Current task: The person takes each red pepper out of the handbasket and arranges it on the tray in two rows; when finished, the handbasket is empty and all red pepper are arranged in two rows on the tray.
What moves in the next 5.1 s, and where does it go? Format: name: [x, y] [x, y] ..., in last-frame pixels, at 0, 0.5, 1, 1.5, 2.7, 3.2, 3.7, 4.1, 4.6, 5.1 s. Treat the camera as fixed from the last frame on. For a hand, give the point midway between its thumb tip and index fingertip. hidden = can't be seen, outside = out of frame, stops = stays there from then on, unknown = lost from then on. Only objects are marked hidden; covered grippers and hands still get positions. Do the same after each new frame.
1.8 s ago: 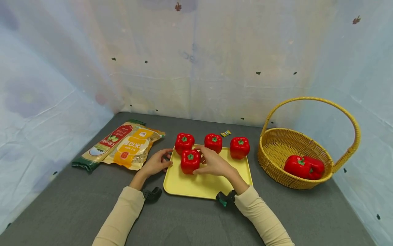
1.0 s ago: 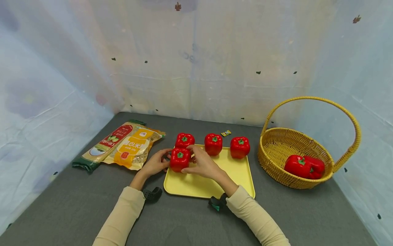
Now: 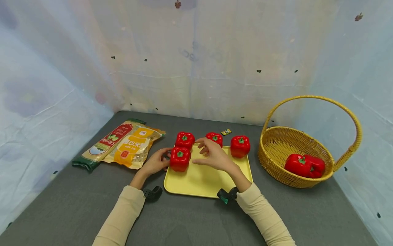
red bell pepper: [316, 167] [316, 167] [316, 167] [316, 167] [316, 167] [310, 164] [307, 164] [301, 162] [299, 159] [295, 139]
right hand: [192, 153] [225, 145] [263, 138] [289, 136] [303, 146] [296, 150] [293, 153] [294, 159] [296, 155] [294, 135]

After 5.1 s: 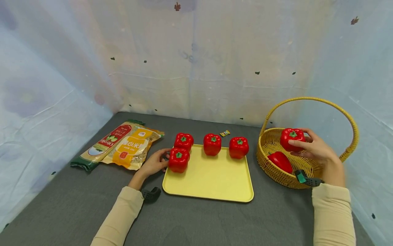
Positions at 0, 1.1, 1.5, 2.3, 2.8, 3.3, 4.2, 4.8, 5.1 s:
red bell pepper: [292, 139] [247, 143] [227, 150] [216, 160] [215, 161] [215, 160] [212, 161] stops
right hand: [292, 136] [247, 140] [227, 147] [216, 157] [214, 158] [214, 160] [214, 161] [217, 160] [222, 162]

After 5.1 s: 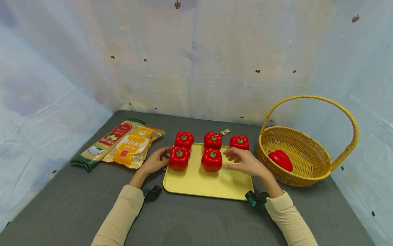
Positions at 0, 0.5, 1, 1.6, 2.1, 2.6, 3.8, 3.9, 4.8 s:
red bell pepper: [281, 161] [281, 161] [281, 161] [281, 161] [281, 161] [281, 160] [279, 150] [279, 148] [265, 146]
right hand: [222, 161] [242, 152] [267, 143] [283, 137] [283, 143] [281, 151] [283, 145] [284, 143] [266, 143]

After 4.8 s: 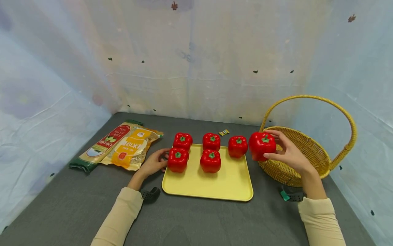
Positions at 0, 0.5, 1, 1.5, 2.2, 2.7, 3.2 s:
red bell pepper: [262, 146] [250, 154] [241, 161] stops
right hand: [264, 144] [251, 152] [240, 160] stops

